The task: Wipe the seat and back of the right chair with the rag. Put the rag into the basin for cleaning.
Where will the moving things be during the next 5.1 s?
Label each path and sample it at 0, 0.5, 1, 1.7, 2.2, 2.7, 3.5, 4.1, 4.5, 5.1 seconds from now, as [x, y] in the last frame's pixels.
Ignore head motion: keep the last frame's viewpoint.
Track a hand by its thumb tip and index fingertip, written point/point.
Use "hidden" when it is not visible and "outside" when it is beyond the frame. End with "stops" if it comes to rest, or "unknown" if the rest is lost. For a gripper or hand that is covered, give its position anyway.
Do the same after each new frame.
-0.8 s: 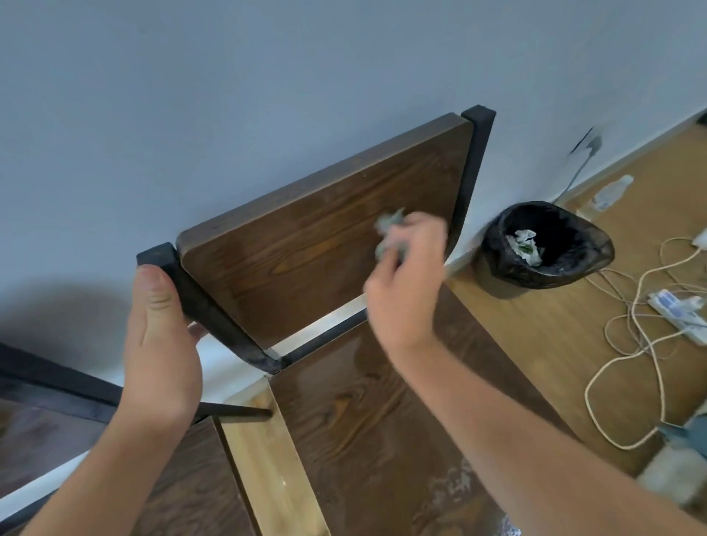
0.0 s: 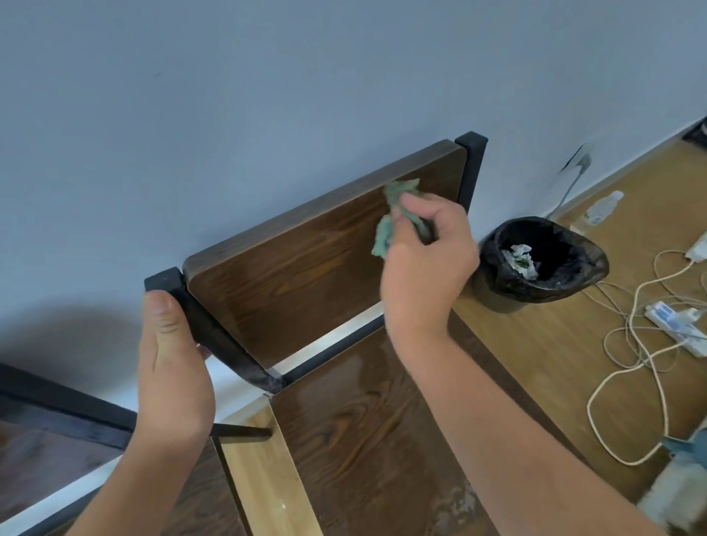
green rag: [399, 217] [432, 253] [421, 269] [255, 404] [394, 335] [437, 280] [394, 525] outside outside outside
left hand: [137, 294]/[210, 271] [139, 298]/[205, 278] [142, 295]/[210, 264] [149, 288]/[206, 278] [146, 296]/[203, 271] [146, 301]/[206, 271] [229, 469]/[233, 484] outside/[256, 527] outside outside
right hand: [394, 219]/[396, 205] [444, 236]/[450, 226] [429, 257]/[436, 249] [267, 398]/[259, 392] [413, 323]/[416, 320] [453, 253]/[459, 243] [390, 496]/[391, 479] [340, 511]/[337, 479] outside outside

